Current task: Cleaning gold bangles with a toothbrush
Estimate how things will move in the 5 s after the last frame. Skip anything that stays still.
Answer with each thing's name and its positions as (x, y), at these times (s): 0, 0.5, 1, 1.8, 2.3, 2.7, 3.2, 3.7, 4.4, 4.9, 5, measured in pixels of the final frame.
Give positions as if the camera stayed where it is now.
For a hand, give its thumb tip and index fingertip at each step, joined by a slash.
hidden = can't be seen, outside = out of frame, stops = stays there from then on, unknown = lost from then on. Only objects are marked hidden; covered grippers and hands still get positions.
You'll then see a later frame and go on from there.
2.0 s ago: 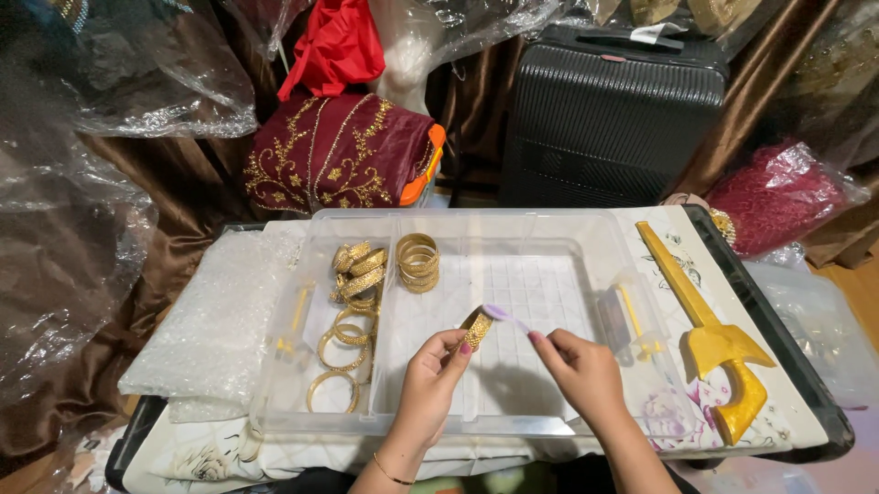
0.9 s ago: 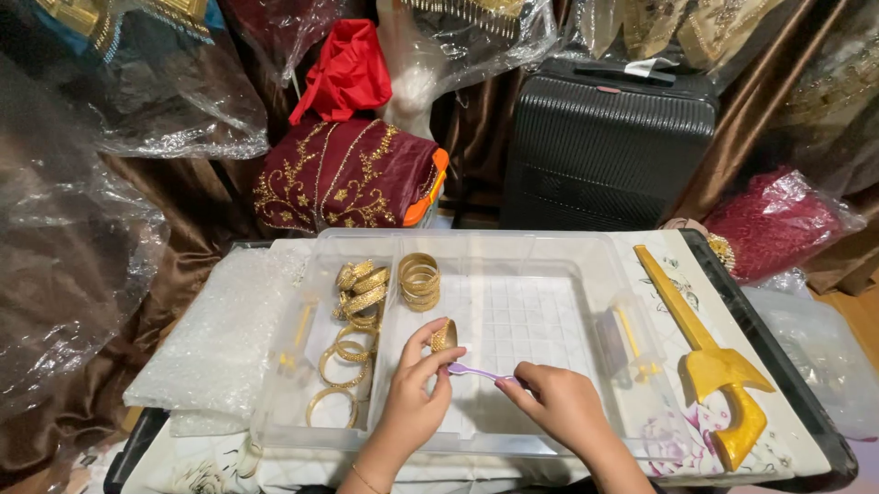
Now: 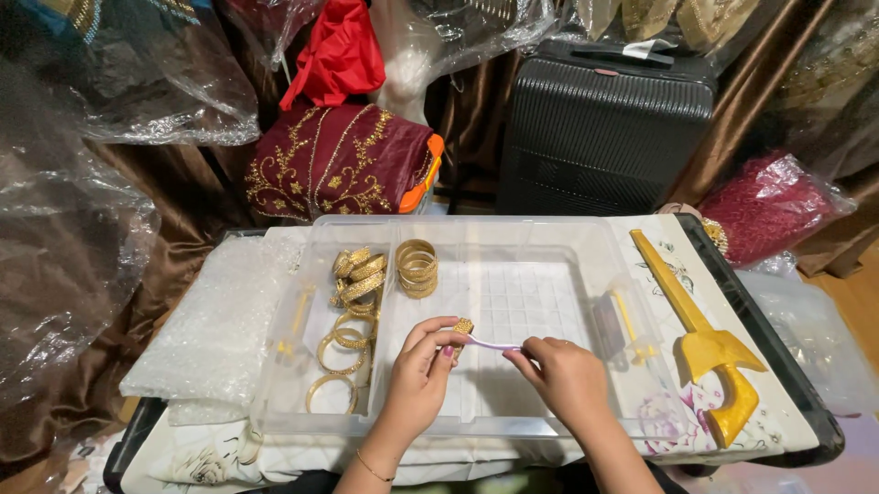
purple and white toothbrush: (500, 347) (513, 340) (505, 343) (475, 367) (506, 330) (484, 330) (505, 329) (487, 368) (477, 374) (468, 383) (471, 380)
textured gold bangle: (457, 339) (459, 355) (458, 360) (432, 332) (427, 330) (462, 346) (430, 333) (444, 339) (440, 345) stops
left hand: (452, 354)/(469, 342) (451, 353)/(458, 328) (444, 353)/(456, 331) (411, 327)/(411, 309) (397, 322)/(391, 290) (428, 328)/(475, 321) (413, 327)/(443, 317) (431, 342)/(444, 301) (411, 328)/(432, 301) (394, 323)/(428, 296) (386, 323)/(426, 297)
right hand: (511, 350)/(530, 358) (518, 342)/(535, 346) (510, 345)/(526, 345) (481, 378)/(506, 400) (486, 358)/(505, 352) (495, 347)/(491, 327) (517, 347)/(522, 325) (494, 378)/(502, 380) (486, 387)/(500, 395) (479, 404)/(490, 411) (483, 396)/(499, 404)

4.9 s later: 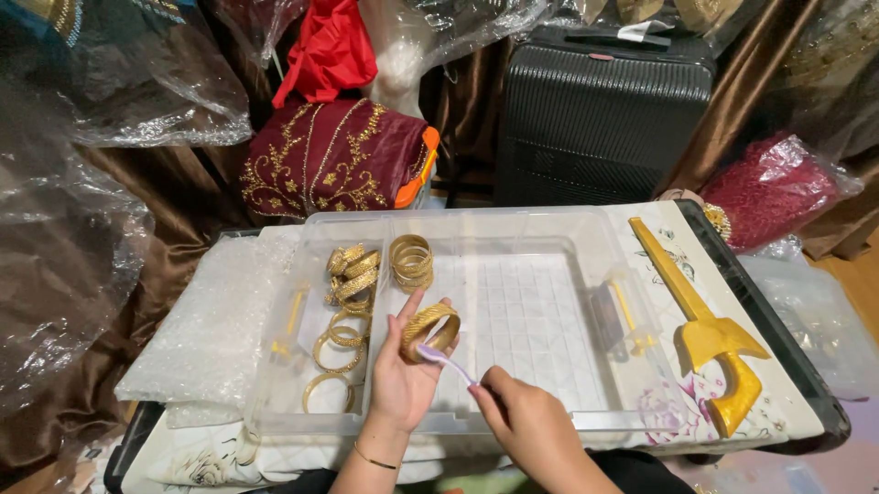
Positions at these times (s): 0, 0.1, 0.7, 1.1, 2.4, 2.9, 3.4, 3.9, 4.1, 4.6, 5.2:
purple and white toothbrush: (464, 373) (467, 370) (460, 371) (527, 296) (515, 295) (483, 317) (476, 323) (476, 325) (476, 327) (513, 309) (515, 305)
textured gold bangle: (430, 333) (426, 336) (428, 336) (352, 307) (400, 244) stops
textured gold bangle: (349, 328) (349, 328) (349, 328) hidden hidden hidden (356, 333) (348, 329) (350, 327) (382, 306) (485, 331)
left hand: (387, 316)/(421, 288) (379, 316)/(420, 288) (392, 319)/(422, 292) (303, 297)/(367, 284) (400, 253)/(386, 230) (333, 344)/(354, 318) (349, 344)/(358, 337) (330, 349)/(344, 334) (359, 339)/(361, 345) (364, 313)/(370, 278) (453, 326)/(480, 332)
right hand: (476, 394)/(488, 400) (479, 386)/(496, 393) (470, 393)/(490, 402) (534, 308)/(520, 322) (524, 303)/(507, 314) (493, 321)/(478, 334) (487, 329)/(473, 344) (489, 332)/(473, 345) (487, 333)/(471, 349) (495, 328)/(492, 328) (504, 329)/(500, 315)

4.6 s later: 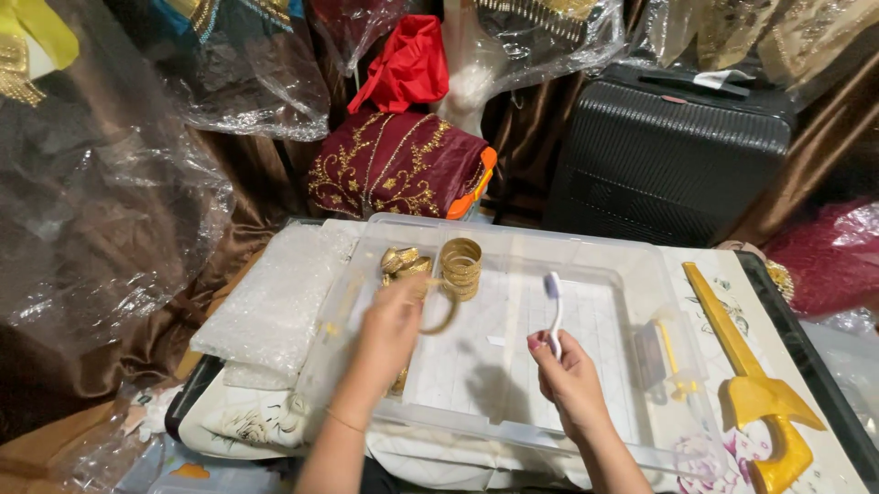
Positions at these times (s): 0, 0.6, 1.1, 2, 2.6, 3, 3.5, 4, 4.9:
purple and white toothbrush: (555, 329) (556, 327) (533, 347) (527, 346) (523, 352) (532, 354) (538, 352) (538, 352) (544, 356)
textured gold bangle: (433, 306) (524, 347) (494, 325) (483, 322) (487, 323) (496, 330) (496, 330) (497, 328) (503, 337)
left hand: (416, 310)/(426, 278) (495, 335)/(519, 347) (478, 332)/(488, 319) (471, 333)/(477, 313) (484, 339)/(497, 343) (496, 350)/(500, 357) (493, 351)/(500, 353) (492, 348)/(503, 335) (502, 359)/(507, 346)
right hand: (536, 344)/(531, 345) (543, 348)/(540, 334) (536, 358)/(542, 375) (530, 361)/(533, 379) (529, 364)/(532, 384) (539, 368)/(543, 385) (544, 365)/(547, 382) (545, 366)/(550, 381) (552, 368)/(556, 384)

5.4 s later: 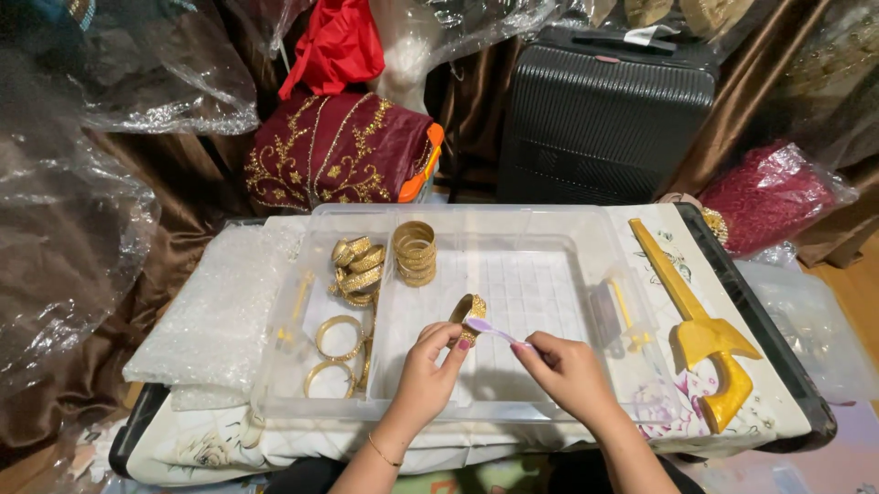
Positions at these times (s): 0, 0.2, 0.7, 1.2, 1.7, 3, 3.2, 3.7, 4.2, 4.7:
purple and white toothbrush: (508, 338) (515, 331) (514, 338) (505, 341) (515, 329) (502, 318) (505, 330) (502, 336) (508, 326) (501, 329)
left hand: (467, 345)/(469, 334) (466, 346)/(470, 331) (463, 349)/(470, 328) (460, 334)/(473, 331) (459, 340)/(463, 327) (477, 346)/(484, 334) (467, 336)/(475, 326) (471, 343)/(479, 332) (454, 332)/(453, 296) (459, 357)/(463, 303)
right hand: (520, 351)/(529, 367) (524, 344)/(523, 357) (523, 351)/(522, 364) (513, 353)/(521, 370) (522, 344)/(521, 358) (505, 339)/(503, 344) (515, 335)/(533, 359) (512, 340)/(531, 367) (517, 337)/(519, 353) (507, 337)/(521, 360)

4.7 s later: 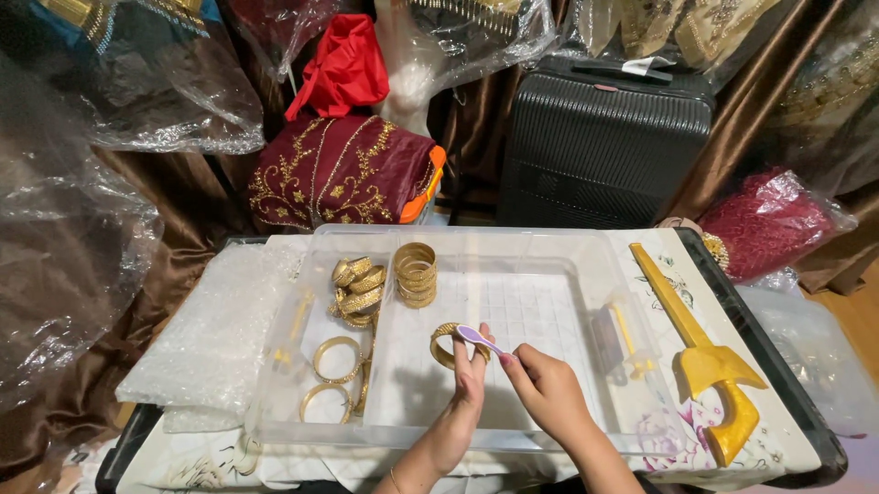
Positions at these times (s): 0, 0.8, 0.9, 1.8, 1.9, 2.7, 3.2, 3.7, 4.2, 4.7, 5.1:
purple and white toothbrush: (500, 353) (502, 354) (504, 351) (506, 353) (511, 342) (507, 356) (509, 357) (517, 350) (520, 341) (511, 347) (501, 360)
textured gold bangle: (457, 346) (443, 326) (455, 330) (460, 336) (460, 334) (456, 346) (460, 352) (462, 342) (466, 336) (460, 343) (467, 333)
left hand: (457, 381)/(462, 326) (462, 371)/(445, 308) (470, 372)/(452, 309) (459, 353)/(464, 340) (458, 351)/(463, 338) (441, 348)/(447, 345) (439, 352)/(437, 355) (454, 355)/(455, 361) (458, 361)/(455, 358) (462, 361)/(459, 364) (461, 358)/(462, 358)
right hand: (506, 361)/(520, 384) (510, 363)/(517, 386) (510, 359)/(522, 386) (513, 362)/(521, 390) (519, 351)/(531, 382) (514, 364)/(522, 389) (515, 366)/(524, 393) (524, 362)/(532, 391) (526, 353)/(534, 381) (519, 358)/(530, 389) (510, 370)/(516, 392)

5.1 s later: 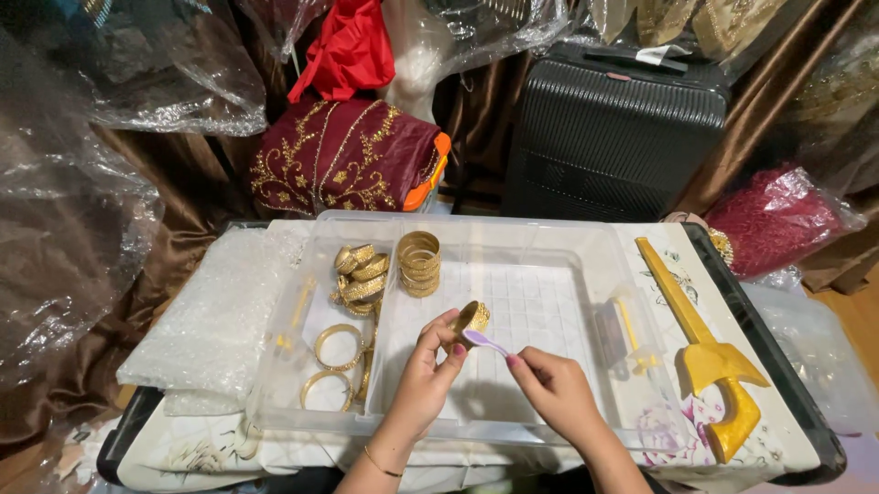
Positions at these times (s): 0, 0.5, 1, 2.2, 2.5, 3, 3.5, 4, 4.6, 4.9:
purple and white toothbrush: (504, 353) (516, 337) (504, 356) (500, 364) (510, 356) (503, 356) (509, 348) (518, 330) (509, 346) (511, 344)
left hand: (464, 349)/(465, 349) (464, 348)/(464, 346) (465, 358)/(474, 330) (447, 340)/(452, 351) (455, 345)/(455, 351) (462, 350)/(455, 354) (461, 350)/(455, 355) (459, 348)/(468, 335) (450, 347)/(449, 348) (446, 341)/(446, 346)
right hand: (513, 363)/(517, 385) (524, 350)/(531, 375) (514, 368)/(518, 384) (509, 371)/(523, 388) (518, 367)/(522, 384) (513, 366)/(521, 387) (517, 361)/(524, 388) (526, 347)/(529, 367) (516, 362)/(517, 372) (518, 358)/(520, 370)

